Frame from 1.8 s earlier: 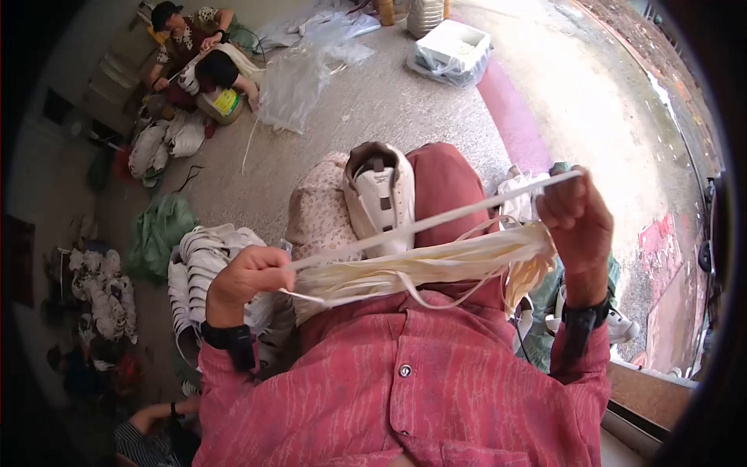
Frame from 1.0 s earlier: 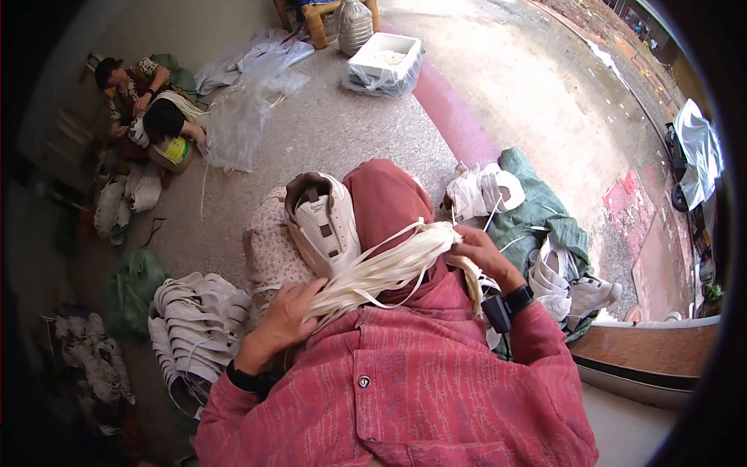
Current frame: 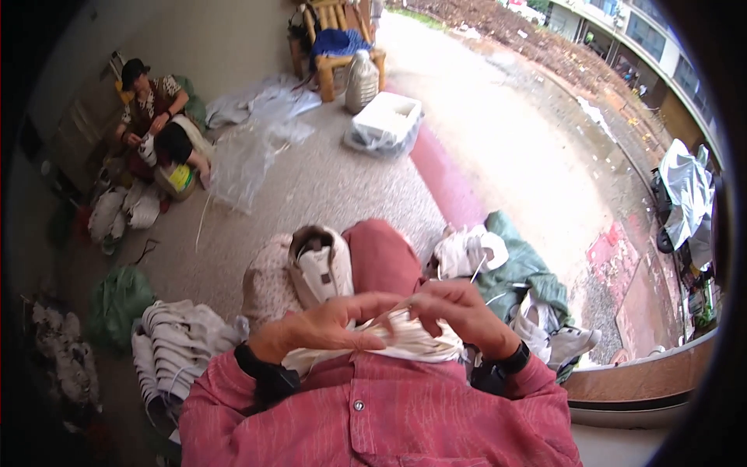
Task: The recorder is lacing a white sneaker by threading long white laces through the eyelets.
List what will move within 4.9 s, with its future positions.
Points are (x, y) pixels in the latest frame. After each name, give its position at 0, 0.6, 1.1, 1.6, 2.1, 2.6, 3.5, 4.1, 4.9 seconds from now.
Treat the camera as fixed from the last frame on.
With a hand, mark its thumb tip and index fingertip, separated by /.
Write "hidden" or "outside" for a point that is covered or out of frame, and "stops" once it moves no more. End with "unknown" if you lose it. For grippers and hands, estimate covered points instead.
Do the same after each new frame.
single white shoelace: (391, 313) (371, 276) (349, 328) (340, 288) (328, 235) (352, 285) (327, 291) (326, 301) (324, 316)
left hand: (384, 347)/(405, 311) (159, 304)/(174, 321) (118, 326)/(122, 317) (218, 240)/(237, 243) (166, 206)/(182, 198) (149, 265)/(157, 260) (309, 220)/(308, 220) (304, 231)/(300, 220) (268, 250)/(273, 242)
right hand: (425, 300)/(419, 312) (560, 230)/(554, 222) (610, 234)/(609, 232) (477, 196)/(465, 183) (482, 246)/(464, 260) (599, 231)/(594, 226) (320, 225)/(318, 224) (340, 239)/(339, 224) (415, 250)/(410, 223)

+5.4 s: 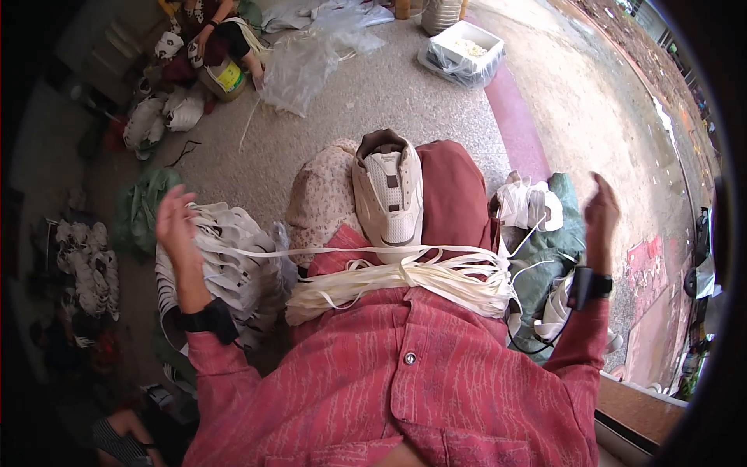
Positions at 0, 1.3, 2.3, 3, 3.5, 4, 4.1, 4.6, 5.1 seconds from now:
single white shoelace: (373, 250) (395, 210) (397, 210) (394, 208) (393, 208) (360, 207) (364, 208) (406, 210) (394, 208)
right hand: (599, 186)/(593, 180) (415, 212)/(416, 209) (415, 213)/(414, 210) (412, 213)/(411, 209) (411, 207)/(410, 201) (441, 219)/(442, 214) (442, 243)/(443, 238) (654, 221)/(654, 217) (616, 243)/(607, 232)

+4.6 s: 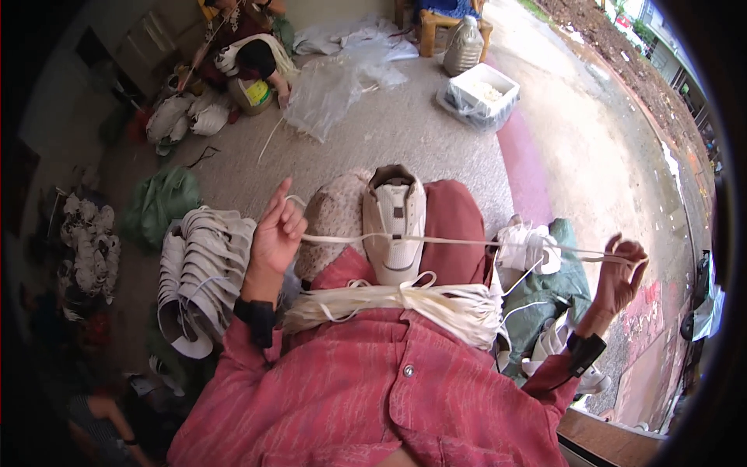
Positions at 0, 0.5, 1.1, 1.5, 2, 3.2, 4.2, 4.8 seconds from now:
single white shoelace: (409, 238) (398, 238) (395, 236) (394, 237) (419, 246) (429, 251) (392, 248) (398, 239)
left hand: (277, 201)/(289, 182) (167, 237)/(168, 229) (125, 247)/(119, 239) (269, 187)/(279, 185) (405, 217)/(401, 220) (404, 224)/(406, 222) (376, 250)/(380, 256) (385, 240)/(376, 245)
right hand: (645, 261)/(645, 257) (609, 286)/(602, 275) (580, 279)/(583, 277) (558, 228)/(553, 224) (426, 243)/(427, 241) (415, 238)/(417, 223) (402, 236)/(402, 231) (423, 216)/(425, 216)

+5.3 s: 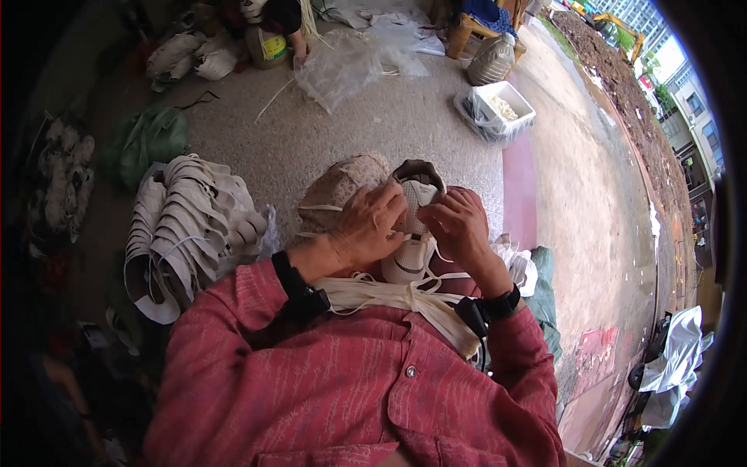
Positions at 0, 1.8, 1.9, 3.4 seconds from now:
left hand: (403, 232)/(402, 216) (410, 226)/(409, 213) (413, 223)/(414, 209) (421, 249)/(429, 191)
right hand: (428, 219)/(428, 213) (457, 177)/(452, 179) (454, 181)/(448, 182) (458, 208)/(454, 212)

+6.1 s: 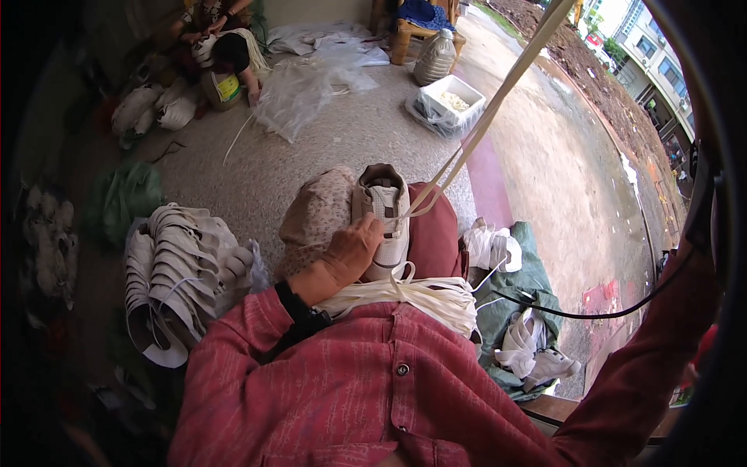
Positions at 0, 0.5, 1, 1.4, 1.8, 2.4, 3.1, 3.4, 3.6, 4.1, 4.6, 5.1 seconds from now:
single white shoelace: hidden hidden (515, 136) (494, 114) (467, 105) (478, 80) (414, 24) outside (519, 113) (430, 168) (387, 221) (376, 232)
left hand: (383, 238)/(378, 232) (389, 235)/(388, 229) (400, 231)/(396, 229) (402, 278)/(406, 274) (407, 279)/(401, 274) (389, 243)/(387, 207) (410, 233)/(404, 221) (402, 213)/(399, 206) (400, 197)/(401, 195) (488, 100)/(479, 132) (185, 73)/(215, 100) (166, 204)/(176, 198)

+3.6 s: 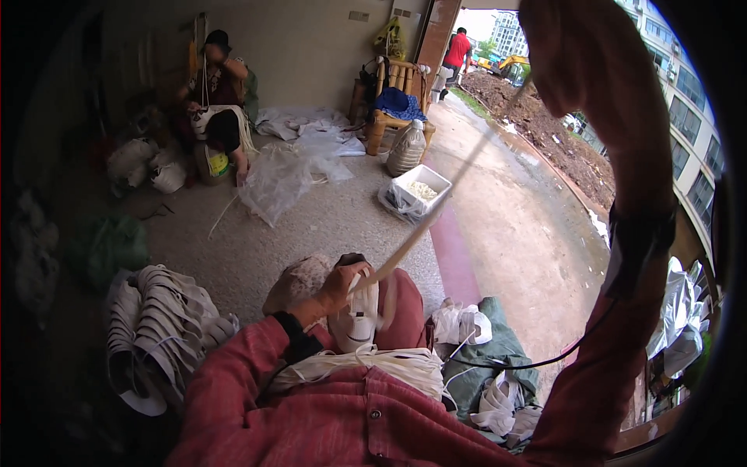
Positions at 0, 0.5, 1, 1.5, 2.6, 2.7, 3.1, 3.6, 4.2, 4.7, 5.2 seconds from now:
single white shoelace: (426, 222) (392, 255) (358, 300) (349, 312) (355, 311) (356, 311) (368, 314) (369, 315) (371, 315) (367, 311) (309, 275)
left hand: (370, 281)/(370, 280) (430, 202)/(426, 226) (209, 162)/(230, 190) (158, 264)/(168, 261) (352, 297)/(357, 292) (354, 299)/(357, 294) (360, 309)/(361, 302) (361, 309)/(361, 302) (362, 310)/(364, 305) (355, 293)/(353, 290) (204, 183)/(203, 170)
right hand: outside/(549, 48) (367, 287)/(368, 284) (470, 254)/(462, 258) (533, 332)/(533, 338) (383, 308)/(381, 310) (381, 309)/(379, 312) (381, 310)/(379, 311) (380, 309)/(378, 308) (376, 311)/(373, 295) (374, 305)/(374, 296) (371, 296)/(365, 291)

